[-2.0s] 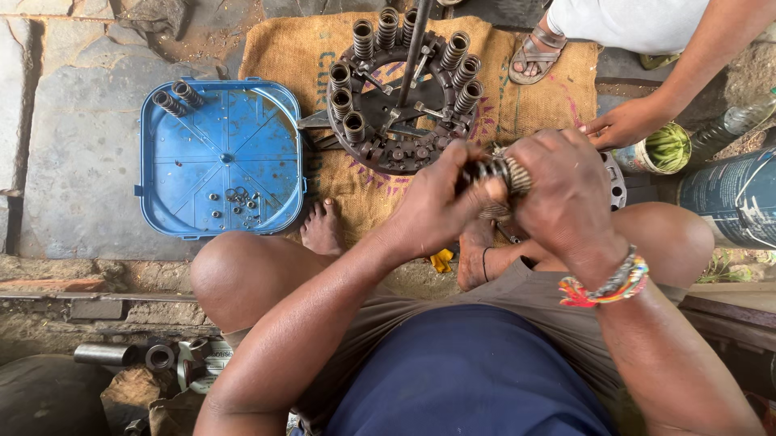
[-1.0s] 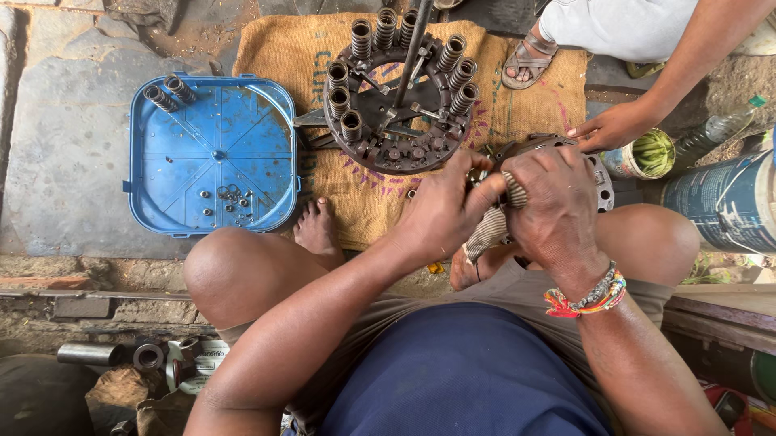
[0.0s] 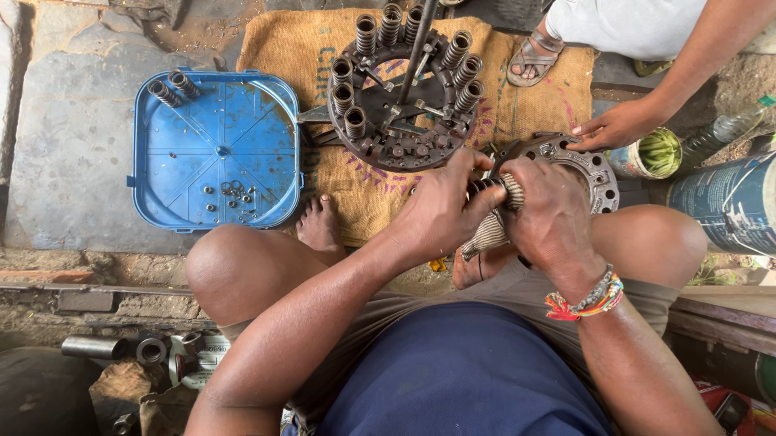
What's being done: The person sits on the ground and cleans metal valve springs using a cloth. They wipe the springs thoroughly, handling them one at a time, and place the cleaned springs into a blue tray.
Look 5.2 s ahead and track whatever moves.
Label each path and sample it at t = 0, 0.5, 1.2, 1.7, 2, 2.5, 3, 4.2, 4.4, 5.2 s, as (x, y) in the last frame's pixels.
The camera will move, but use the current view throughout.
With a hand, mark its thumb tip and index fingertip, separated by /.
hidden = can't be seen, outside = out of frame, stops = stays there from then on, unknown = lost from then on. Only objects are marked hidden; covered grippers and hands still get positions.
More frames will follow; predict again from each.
metal coil spring: (492, 189) (477, 158) (486, 162) (480, 203) (456, 195) (442, 166) (458, 189) (491, 170) (487, 173) (480, 169)
striped beige cloth: (498, 216) (511, 223) (520, 201) (533, 205) (490, 197) (520, 186) (471, 220) (513, 210) (519, 201) (498, 217)
left hand: (500, 193)/(482, 163) (480, 167)/(469, 135) (475, 177)/(476, 148) (498, 213)/(495, 192) (471, 177)/(465, 167) (446, 132)/(442, 119) (458, 144)/(454, 136) (495, 185)/(494, 148) (488, 187)/(474, 162) (489, 182)/(476, 149)
right hand: (504, 196)/(504, 170) (524, 201)/(545, 178) (534, 207)/(554, 183) (546, 207)/(540, 166) (492, 226)/(490, 199) (553, 183)/(541, 164) (452, 237)/(459, 230) (502, 198)/(503, 176) (494, 200)/(498, 180) (481, 209)/(482, 193)

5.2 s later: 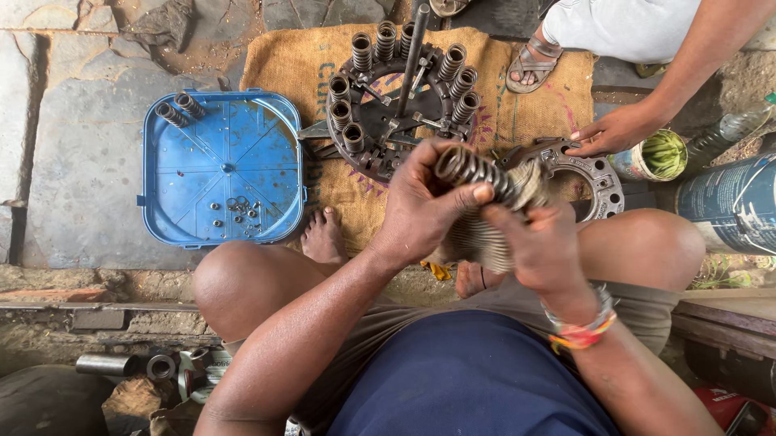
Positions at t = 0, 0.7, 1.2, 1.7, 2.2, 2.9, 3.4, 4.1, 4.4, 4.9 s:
metal coil spring: (479, 177) (485, 177) (481, 173) (478, 189) (452, 127) (439, 103) (426, 96) (413, 90) (439, 111) (434, 119)
striped beige cloth: (500, 224) (504, 229) (516, 231) (511, 234) (488, 180) (485, 125) (473, 109) (485, 108) (477, 123) (465, 139)
left hand: (488, 190)/(475, 156) (477, 189)/(488, 144) (472, 197)/(479, 150) (483, 196)/(484, 170) (456, 141)/(436, 89) (446, 98)/(435, 73) (429, 96)/(424, 74) (423, 118)/(398, 73) (430, 135)/(428, 74) (423, 107)/(413, 111)
right hand: (482, 216)/(483, 200) (517, 210)/(504, 199) (542, 211)/(530, 206) (524, 207)/(504, 199) (508, 139)/(480, 144) (490, 124)/(478, 125) (460, 131)/(455, 125) (510, 93)/(500, 92) (468, 135)/(466, 130) (463, 136)/(462, 137)

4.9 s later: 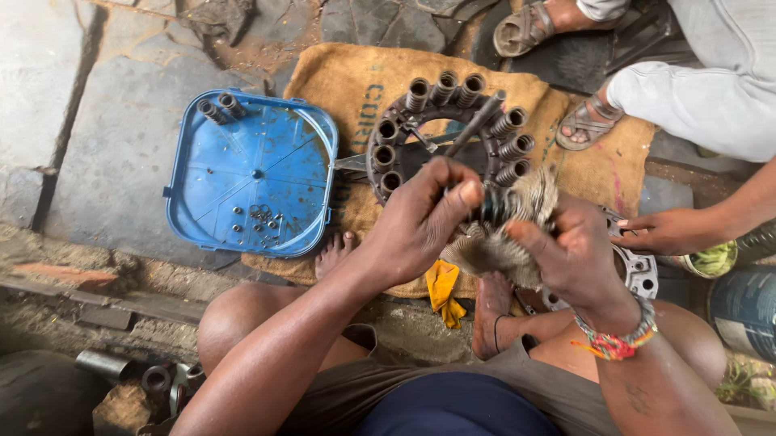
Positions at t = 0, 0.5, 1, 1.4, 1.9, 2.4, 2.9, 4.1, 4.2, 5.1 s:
metal coil spring: (487, 203) (498, 187) (499, 188) (489, 194) (494, 210) (513, 222) (509, 226) (519, 207) (523, 211) (526, 198)
striped beige cloth: (515, 228) (524, 230) (519, 234) (521, 224) (527, 183) (535, 225) (531, 220) (603, 237) (574, 230) (528, 253)
left hand: (481, 200)/(468, 191) (492, 215)/(477, 160) (496, 214)/(478, 166) (466, 176)/(459, 192) (507, 222)/(491, 204) (505, 239)/(490, 206) (516, 249)/(523, 196) (489, 227)/(503, 180) (489, 229)/(508, 183) (510, 234)/(502, 184)
right hand: (514, 225)/(512, 223) (533, 204)/(521, 200) (539, 202)/(528, 198) (516, 228)/(528, 217) (498, 215)/(523, 185) (501, 263)/(530, 228) (543, 194)/(543, 216) (667, 182)/(641, 172) (589, 189)/(578, 184) (545, 216)/(535, 179)

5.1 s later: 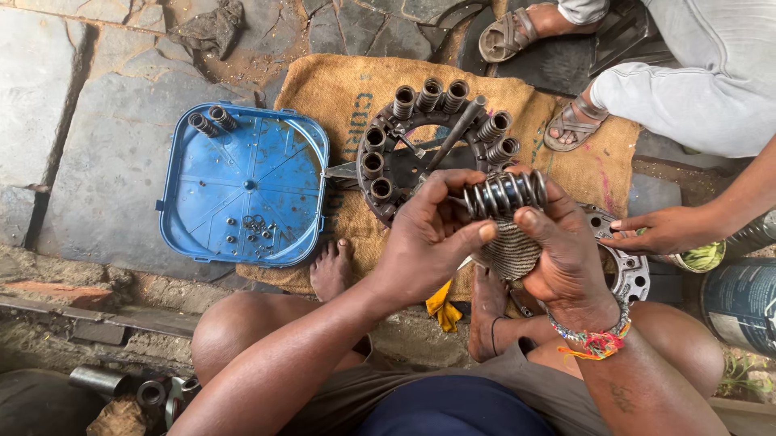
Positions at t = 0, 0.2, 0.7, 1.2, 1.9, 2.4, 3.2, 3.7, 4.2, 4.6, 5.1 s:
metal coil spring: (504, 195) (499, 195) (509, 193) (509, 194) (511, 197) (511, 195) (513, 196) (515, 195) (514, 189) (504, 180) (494, 180)
striped beige cloth: (509, 248) (498, 249) (498, 250) (496, 251) (493, 254) (493, 255) (493, 254) (498, 254) (495, 252) (495, 250) (495, 245)
left hand: (490, 230)/(481, 182) (482, 215)/(476, 180) (476, 205)/(487, 195) (482, 224)/(468, 178) (489, 228)/(476, 182) (488, 227)/(476, 175) (489, 232)/(476, 176) (486, 233)/(476, 183) (491, 227)/(469, 181) (475, 218)/(464, 176) (478, 210)/(458, 191)
right hand: (524, 212)/(513, 176) (512, 217)/(508, 178) (516, 214)/(509, 176) (515, 217)/(512, 179) (507, 217)/(507, 181) (506, 217)/(502, 182) (511, 218)/(502, 178) (510, 218)/(501, 177) (512, 217)/(509, 186) (513, 217)/(506, 192) (499, 212)/(504, 191)

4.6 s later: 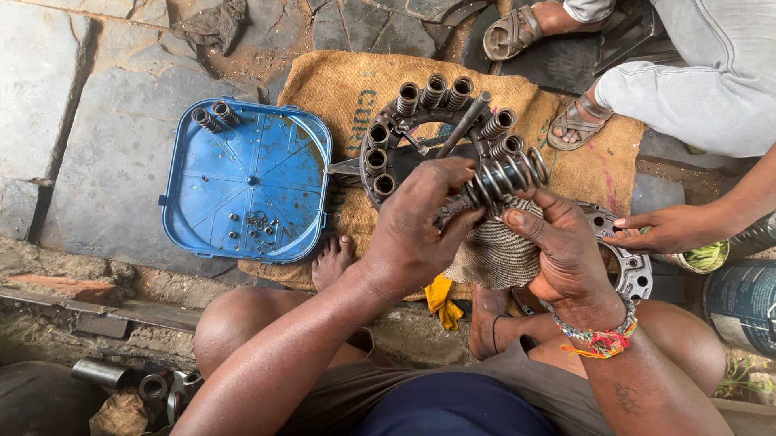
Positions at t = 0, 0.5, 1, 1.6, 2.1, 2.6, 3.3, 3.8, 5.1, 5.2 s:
metal coil spring: (507, 178) (497, 178) (484, 195) (480, 208) (473, 215) (471, 216) (478, 224) (478, 226) (499, 225) (500, 233)
striped beige cloth: (497, 248) (497, 243) (514, 233) (522, 235) (514, 244) (505, 248) (522, 255) (523, 239) (532, 244) (526, 246)
left hand: (478, 216)/(467, 174) (481, 208)/(460, 189) (492, 230)/(475, 144) (486, 256)/(479, 155) (471, 244)/(483, 169) (471, 245)/(474, 171) (479, 264)/(488, 179) (485, 265)/(489, 180) (503, 273)/(490, 179) (508, 280)/(499, 185)
right hand: (516, 215)/(508, 191) (501, 211)/(506, 190) (499, 217)/(510, 200) (504, 220)/(513, 205) (503, 231)/(508, 217) (484, 238)/(487, 226) (501, 240)/(503, 226) (506, 225)/(511, 210) (528, 215)/(530, 200) (529, 219)/(527, 205)

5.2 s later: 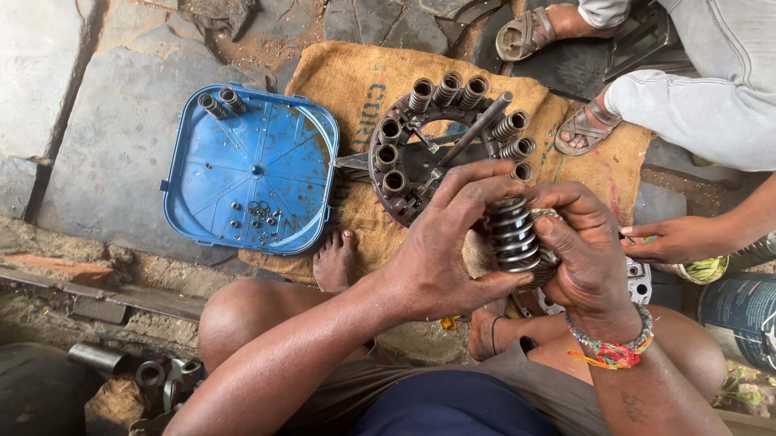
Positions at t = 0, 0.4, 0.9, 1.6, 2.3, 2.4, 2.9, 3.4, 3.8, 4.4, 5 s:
metal coil spring: (513, 234) (490, 230) (502, 231) (490, 220) (494, 222) (499, 222) (499, 224) (491, 230) (502, 226) (495, 229) (505, 225)
left hand: (519, 282)/(517, 185) (508, 277)/(499, 185) (507, 280)/(507, 181) (497, 257)/(505, 173) (507, 272)/(503, 166) (522, 284)/(501, 156) (501, 273)/(506, 172) (501, 267)/(519, 188) (516, 272)/(527, 174) (501, 263)/(509, 184) (523, 276)/(512, 169)
right hand: (543, 221)/(540, 207) (513, 239)/(519, 227) (525, 230)/(527, 218) (507, 243)/(513, 231) (516, 225)/(524, 214) (532, 227)/(538, 211) (521, 234)/(527, 223) (514, 242)/(525, 229) (528, 230)/(535, 215) (509, 233)/(523, 218) (528, 225)/(534, 214)

